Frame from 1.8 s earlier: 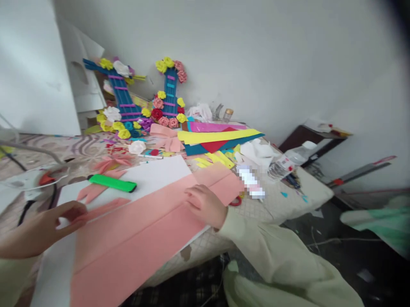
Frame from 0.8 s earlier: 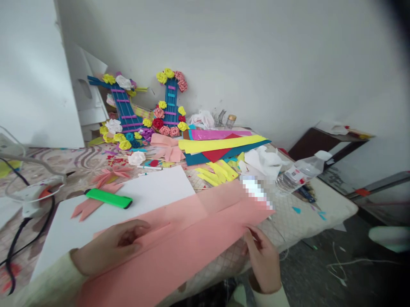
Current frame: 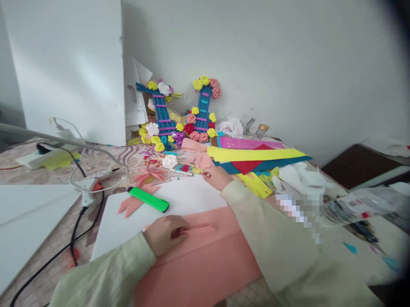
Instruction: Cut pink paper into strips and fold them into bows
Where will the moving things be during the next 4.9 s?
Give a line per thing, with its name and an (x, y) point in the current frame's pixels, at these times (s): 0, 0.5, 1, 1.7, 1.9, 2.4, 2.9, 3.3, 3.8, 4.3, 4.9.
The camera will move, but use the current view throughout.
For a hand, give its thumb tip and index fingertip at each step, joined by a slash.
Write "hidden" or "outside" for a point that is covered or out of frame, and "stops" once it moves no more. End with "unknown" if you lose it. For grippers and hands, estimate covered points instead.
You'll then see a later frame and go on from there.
small folded pink paper strip: (196, 230) (202, 241) (202, 239) (197, 227) (198, 227) (198, 228) (197, 227) (197, 227) (198, 229) stops
white marker with pink band: hidden hidden (184, 177) (185, 177) (185, 177) (194, 153) (219, 181) (220, 185) (191, 175) (188, 179) (188, 179)
left hand: (184, 235)/(189, 232) (189, 246)/(193, 243) (189, 243)/(192, 242) (185, 232)/(190, 229) stops
right hand: (205, 177)/(203, 177) (197, 180)/(197, 177) (194, 177)/(193, 173) (197, 176)/(196, 173) (195, 175)/(194, 172) (206, 160)/(208, 160) (230, 169)/(230, 168) (226, 168)/(222, 168) (199, 170)/(196, 168) (185, 171)/(183, 168) (181, 173)/(180, 169)

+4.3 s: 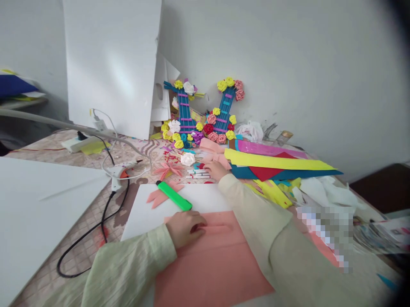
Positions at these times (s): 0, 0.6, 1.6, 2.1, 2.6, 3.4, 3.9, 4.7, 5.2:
small folded pink paper strip: (215, 229) (214, 230) (215, 228) (214, 228) (214, 228) (183, 228) (194, 243) (180, 246) (183, 249)
white marker with green tip and orange band: hidden hidden (224, 177) (226, 177) (248, 184) (302, 274) (219, 243) (205, 239) (200, 242)
left hand: (202, 231)/(206, 229) (202, 231)/(206, 229) (201, 231)/(207, 229) (201, 231)/(206, 228) (201, 231)/(207, 229) (172, 223)/(172, 220) (181, 235)/(181, 227) (162, 267)/(167, 241) (163, 267)/(171, 248)
right hand: (202, 170)/(200, 166) (198, 171)/(197, 167) (231, 180)/(232, 177) (230, 182)/(231, 177) (250, 183)/(248, 180) (269, 248)/(266, 237) (208, 247)/(214, 235) (202, 239)/(201, 240) (204, 237)/(197, 243)

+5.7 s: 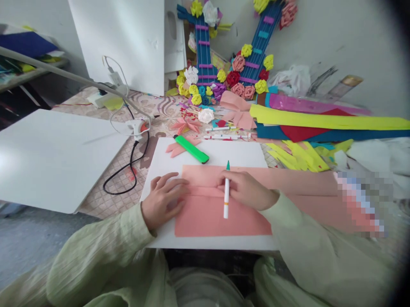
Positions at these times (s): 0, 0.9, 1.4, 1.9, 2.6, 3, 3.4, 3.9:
small folded pink paper strip: (204, 191) (201, 189) (201, 189) (204, 189) (213, 189) (215, 190) stops
white marker with green tip and orange band: (227, 191) (225, 191) (224, 190) (224, 189) (273, 183) (267, 186) (261, 186) (262, 188)
left hand: (181, 200)/(189, 194) (181, 199)/(189, 193) (182, 200)/(189, 193) (189, 203)/(199, 194) (208, 206)/(218, 196) (211, 208)/(223, 195) stops
right hand: (226, 187)/(219, 188) (225, 190)/(220, 187) (221, 189)/(218, 186) (222, 189)/(218, 186) (255, 168)/(245, 165) (247, 182)/(242, 180) (239, 188)/(243, 190) (237, 190)/(239, 194)

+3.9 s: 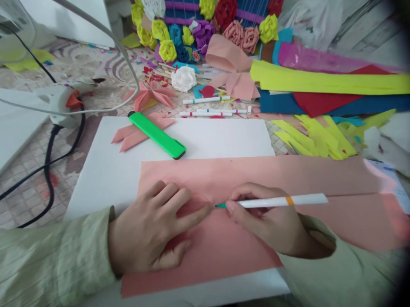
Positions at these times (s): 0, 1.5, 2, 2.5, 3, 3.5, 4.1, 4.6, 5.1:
small folded pink paper strip: (197, 203) (198, 203) (197, 204) (180, 216) (182, 209) (186, 205) (104, 175) (82, 166) (139, 132)
white marker with green tip and orange band: (272, 202) (281, 199) (308, 193) (308, 194) outside hidden (255, 174) (192, 134) (199, 109)
green utility knife: (157, 135) (157, 135) (157, 135) (157, 135) (157, 135) (157, 135) (157, 135) (154, 125) (149, 108)
left hand: (189, 239)/(212, 209) (188, 240)/(212, 209) (184, 236)/(203, 210) (163, 216)/(168, 198) (159, 206)/(175, 188) (158, 202)/(173, 192) (91, 177)/(107, 167) (80, 170)/(90, 160) (136, 137)/(145, 140)
right hand: (230, 204)/(233, 209) (235, 200)/(238, 205) (261, 184)/(265, 188) (267, 181)/(267, 185) (333, 215)/(314, 211) unknown

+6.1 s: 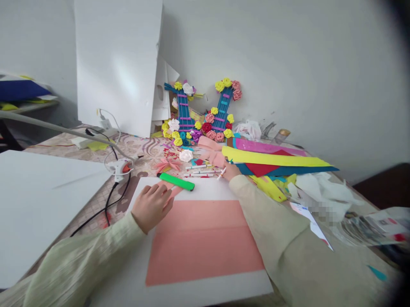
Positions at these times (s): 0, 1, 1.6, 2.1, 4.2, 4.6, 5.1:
large pink paper sheet: (234, 235) (234, 235) (234, 235) (234, 235) (218, 262) (213, 274) (221, 263)
white marker with green tip and orange band: (222, 173) (268, 220) (264, 231) (252, 225) (209, 172) stops
white marker cap: hidden (210, 221) (219, 243) (224, 252) hidden hidden hidden
left hand: (172, 198)/(173, 193) (210, 226)/(206, 222) (221, 250)/(217, 245) (222, 256)/(217, 256) outside (134, 290)/(148, 257) (170, 269)/(168, 272)
right hand: (211, 165)/(211, 161) (261, 220)/(254, 219) (247, 242)/(246, 244) (239, 244)/(235, 245) (276, 284)/(270, 294) (270, 273)/(271, 277) (292, 227)/(290, 228)

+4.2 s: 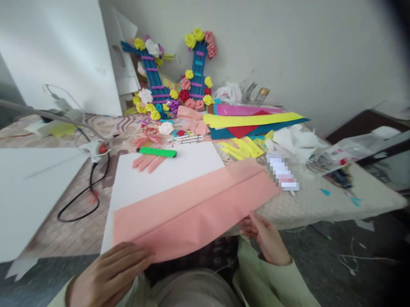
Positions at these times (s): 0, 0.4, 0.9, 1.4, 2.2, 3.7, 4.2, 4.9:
large pink paper sheet: (202, 209) (198, 218) (202, 207) (201, 160) (201, 166) (210, 166) (212, 164) (208, 162)
red and yellow scissors: hidden hidden (261, 189) (261, 189) (251, 174) (274, 209) (257, 226) (236, 246)
left hand: (133, 275)/(152, 266) (130, 240)/(138, 217) (159, 220)/(159, 223) (178, 201)/(182, 203) (187, 198)/(190, 191) (209, 201)/(215, 189) (211, 196)/(219, 185) (212, 193)/(224, 185)
right hand: (248, 214)/(244, 222) (244, 208)/(246, 211) (259, 168)/(258, 170) (223, 94)/(213, 89) (251, 173)/(254, 167) (259, 211)/(261, 218) unknown

